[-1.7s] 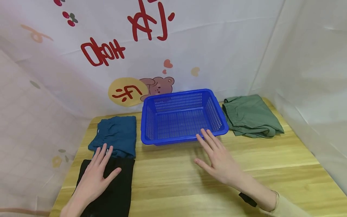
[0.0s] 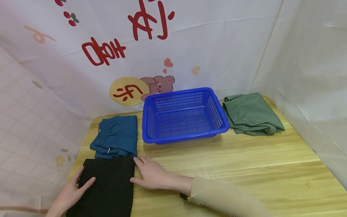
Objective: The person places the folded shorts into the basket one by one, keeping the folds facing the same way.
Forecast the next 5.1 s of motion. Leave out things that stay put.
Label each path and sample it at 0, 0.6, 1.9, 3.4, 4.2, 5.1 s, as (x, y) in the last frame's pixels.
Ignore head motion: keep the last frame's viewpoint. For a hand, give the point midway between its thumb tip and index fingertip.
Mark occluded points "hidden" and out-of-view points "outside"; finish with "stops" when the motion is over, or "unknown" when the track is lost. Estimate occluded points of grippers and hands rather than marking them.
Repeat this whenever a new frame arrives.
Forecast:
black folded shorts: (106, 187) (109, 188) (145, 184) (184, 176) (190, 174) (187, 166)
left hand: (87, 172) (88, 176) (123, 174) (161, 166) (170, 164) (164, 160)
right hand: (131, 169) (130, 168) (160, 158) (203, 165) (206, 157) (204, 151)

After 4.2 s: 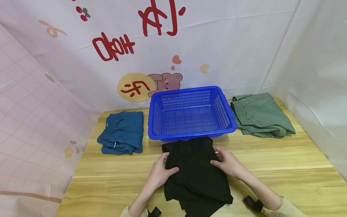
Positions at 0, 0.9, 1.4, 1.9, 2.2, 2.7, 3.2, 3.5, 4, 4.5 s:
black folded shorts: (195, 173) (192, 164) (188, 145) (185, 127) (181, 115) (179, 98) (177, 92) (177, 94) (180, 101) (182, 113)
left hand: (174, 162) (169, 157) (162, 140) (159, 122) (157, 111) (156, 94) (157, 85) (158, 84) (162, 94) (166, 106)
right hand: (211, 156) (210, 151) (209, 130) (206, 112) (202, 103) (199, 86) (197, 80) (195, 81) (197, 90) (199, 102)

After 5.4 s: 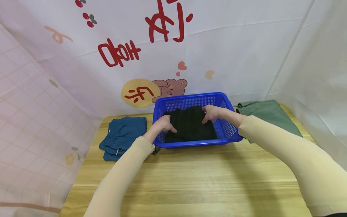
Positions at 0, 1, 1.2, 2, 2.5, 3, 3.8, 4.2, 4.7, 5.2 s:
left hand: (173, 123) (177, 120) (179, 122) (170, 136) (164, 144) (149, 152) (131, 154) (120, 151) (111, 146) (112, 142)
right hand: (203, 116) (202, 115) (202, 115) (197, 130) (191, 138) (181, 145) (151, 162) (137, 171) (136, 160) (136, 154)

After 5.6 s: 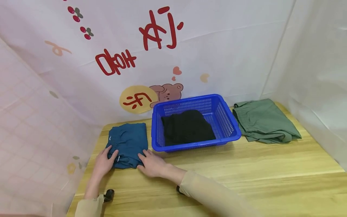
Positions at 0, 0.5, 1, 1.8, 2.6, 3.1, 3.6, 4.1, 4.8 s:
teal folded shorts: (127, 145) (128, 152) (129, 155) (133, 164) (139, 172) (148, 181) (166, 183) (183, 182) (200, 180)
left hand: (113, 149) (111, 156) (108, 152) (114, 159) (121, 166) (130, 176) (145, 179) (162, 178) (179, 171)
right hand: (138, 162) (140, 168) (141, 160) (145, 156) (149, 165) (159, 175) (178, 177) (195, 176) (209, 172)

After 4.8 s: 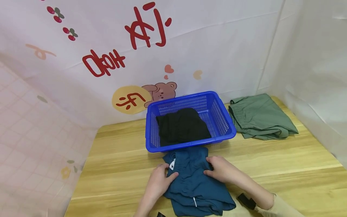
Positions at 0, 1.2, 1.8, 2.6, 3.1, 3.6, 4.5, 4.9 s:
teal folded shorts: (194, 181) (183, 173) (185, 155) (184, 144) (179, 122) (175, 112) (179, 115) (180, 119)
left hand: (174, 171) (162, 172) (162, 159) (157, 146) (153, 120) (152, 107) (157, 110) (160, 115)
right hand: (204, 172) (196, 168) (203, 150) (203, 133) (196, 107) (189, 94) (186, 100) (188, 107)

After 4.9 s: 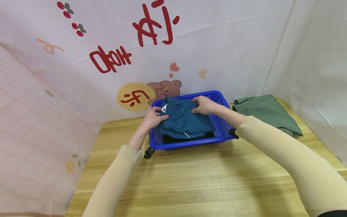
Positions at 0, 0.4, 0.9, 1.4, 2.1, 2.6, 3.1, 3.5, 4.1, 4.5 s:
left hand: (164, 113) (166, 120) (168, 119) (169, 124) (170, 126) (171, 121) (184, 126) (198, 134) (221, 142) (234, 144)
right hand: (192, 106) (193, 111) (195, 116) (196, 120) (198, 125) (201, 119) (211, 124) (221, 133) (243, 135) (262, 131)

